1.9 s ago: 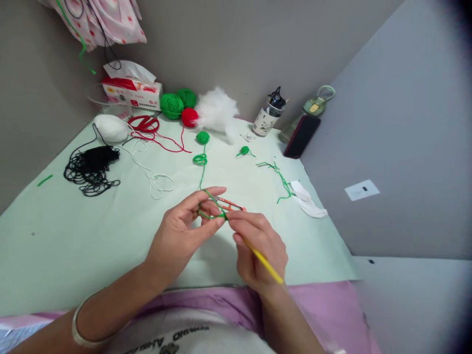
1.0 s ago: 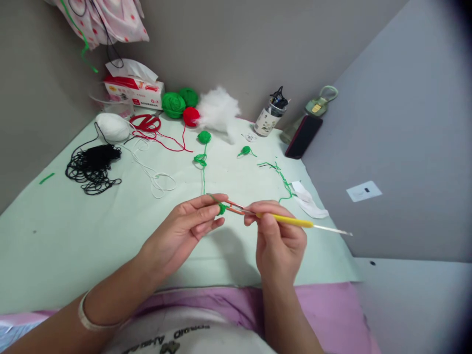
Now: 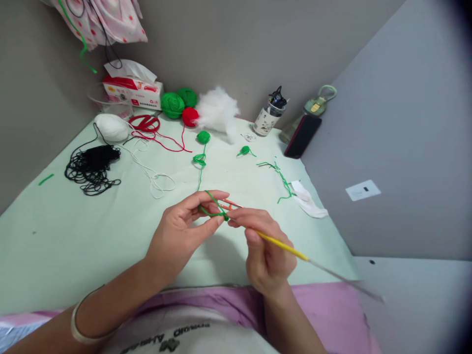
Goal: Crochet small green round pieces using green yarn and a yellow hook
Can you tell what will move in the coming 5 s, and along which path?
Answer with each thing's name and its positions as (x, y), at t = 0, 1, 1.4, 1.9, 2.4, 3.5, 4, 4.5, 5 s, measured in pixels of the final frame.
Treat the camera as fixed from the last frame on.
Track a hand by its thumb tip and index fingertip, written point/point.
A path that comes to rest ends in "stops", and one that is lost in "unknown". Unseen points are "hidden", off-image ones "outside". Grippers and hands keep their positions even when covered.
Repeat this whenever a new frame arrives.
yellow-handled crochet hook: (283, 246) (288, 224) (272, 213) (285, 231) (284, 221) (270, 214) (286, 228) (243, 262) (275, 222)
right hand: (248, 231)/(233, 224) (255, 215)/(246, 211) (251, 210)/(238, 209) (255, 223)/(241, 219) (259, 216)/(245, 213) (251, 210)/(241, 208) (259, 222)/(244, 217) (232, 229)/(218, 219) (251, 215)/(238, 212)

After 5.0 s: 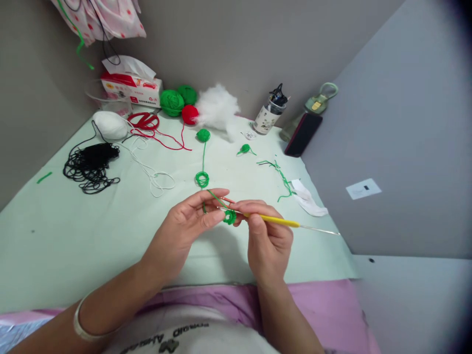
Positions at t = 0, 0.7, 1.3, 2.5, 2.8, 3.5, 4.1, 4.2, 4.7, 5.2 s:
yellow-handled crochet hook: (274, 220) (282, 226) (279, 242) (276, 209) (285, 231) (276, 227) (271, 222) (271, 212) (284, 225) (280, 249)
left hand: (228, 209)/(230, 195) (234, 215)/(234, 196) (230, 210)/(238, 201) (228, 213)/(231, 197) (226, 215)/(228, 195) (233, 214)/(234, 197) (231, 214)/(234, 198) (231, 216)/(235, 199) (225, 214)/(227, 196) (225, 214)/(224, 194)
right hand: (250, 214)/(237, 211) (256, 215)/(242, 213) (247, 226)/(235, 220) (261, 206)/(246, 210) (256, 224)/(242, 216) (243, 217)/(232, 212) (247, 212)/(236, 210) (252, 209)/(240, 208) (258, 220)/(244, 216) (239, 232)/(225, 223)

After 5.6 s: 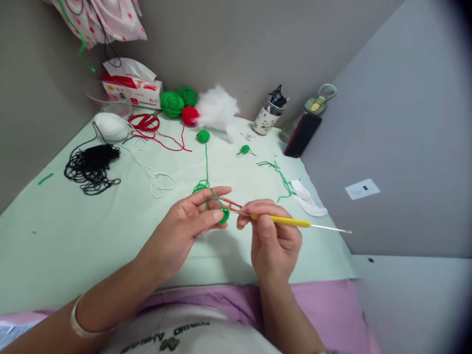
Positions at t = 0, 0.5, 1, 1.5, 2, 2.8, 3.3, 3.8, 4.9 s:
yellow-handled crochet hook: (285, 220) (288, 219) (280, 212) (287, 232) (279, 247) (266, 241) (275, 212) (285, 234) (252, 256)
left hand: (228, 209)/(232, 191) (224, 204)/(230, 193) (227, 213)/(232, 198) (228, 212)/(231, 197) (227, 214)/(227, 196) (226, 208)/(233, 197) (231, 214)/(235, 200) (225, 213)/(230, 196) (230, 208)/(234, 195)
right hand: (261, 215)/(246, 214) (259, 213)/(250, 208) (264, 209)/(248, 212) (259, 225)/(243, 217) (242, 230)/(229, 222) (244, 221)/(232, 213) (258, 209)/(245, 208) (255, 226)/(241, 220) (237, 224)/(227, 215)

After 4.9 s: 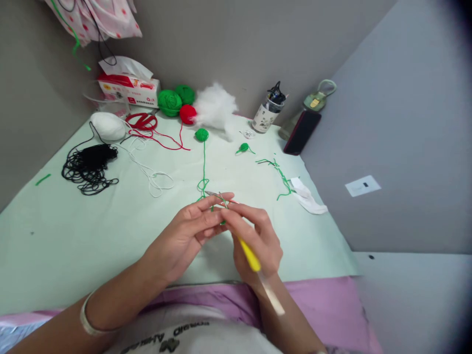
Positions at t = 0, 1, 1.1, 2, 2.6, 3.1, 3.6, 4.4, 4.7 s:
yellow-handled crochet hook: (249, 255) (284, 227) (282, 230) (271, 227) (272, 216) (280, 216) (281, 241) (258, 243) (284, 217)
small green crochet piece with working yarn: (223, 218) (223, 215) (222, 214) (228, 212) (227, 213) (223, 215) (223, 214) (222, 211) (218, 208)
right hand: (234, 223)/(224, 214) (258, 221)/(242, 215) (255, 223)/(240, 216) (239, 220)/(228, 211) (248, 210)/(238, 206) (260, 213)/(246, 211) (249, 228)/(237, 217) (234, 221)/(224, 211) (259, 211)/(246, 208)

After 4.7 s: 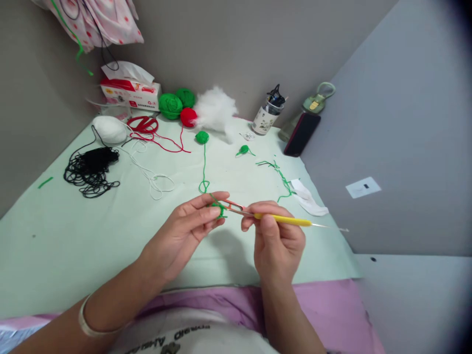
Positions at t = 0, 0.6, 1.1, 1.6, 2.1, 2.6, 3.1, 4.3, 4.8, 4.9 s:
yellow-handled crochet hook: (285, 219) (272, 210) (287, 235) (248, 271) (277, 226) (286, 222) (275, 217) (247, 273) (279, 217) (280, 220)
small green crochet piece with working yarn: (219, 210) (227, 219) (224, 218) (226, 214) (229, 219) (218, 211) (226, 217) (219, 212) stops
left hand: (224, 207)/(230, 197) (227, 213)/(231, 200) (225, 214)/(228, 200) (229, 214)/(225, 189) (231, 215)/(234, 199) (225, 209)/(230, 198) (228, 213)/(230, 199) (222, 212)/(221, 203) (220, 209)/(222, 192) (222, 208)/(224, 191)
right hand: (259, 214)/(247, 211) (258, 208)/(244, 209) (259, 227)/(244, 221) (230, 233)/(220, 222) (251, 217)/(241, 213) (259, 214)/(249, 211) (257, 211)/(246, 210) (224, 237)/(215, 222) (259, 213)/(247, 213) (259, 213)/(249, 212)

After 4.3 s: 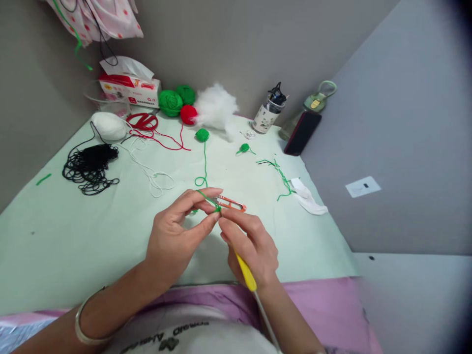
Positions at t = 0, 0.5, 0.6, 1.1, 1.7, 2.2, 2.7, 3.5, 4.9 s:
yellow-handled crochet hook: (246, 270) (278, 215) (278, 219) (272, 225) (273, 225) (248, 258) (279, 227) (272, 209) (268, 220)
small green crochet piece with working yarn: (218, 209) (219, 212) (218, 210) (226, 213) (223, 215) (224, 211) (220, 210) (225, 214) (230, 221)
left hand: (221, 210)/(221, 201) (220, 207)/(222, 190) (221, 206)/(224, 189) (231, 211)/(232, 187) (232, 217)/(231, 194) (231, 210)/(233, 191) (226, 205)/(230, 192) (227, 213)/(228, 191) (234, 216)/(232, 192)
right hand: (223, 235)/(214, 220) (259, 211)/(246, 211) (258, 211)/(248, 211) (245, 216)/(234, 214) (247, 216)/(237, 209) (231, 222)/(223, 212) (246, 214)/(236, 209) (254, 204)/(242, 206) (241, 212)/(230, 211)

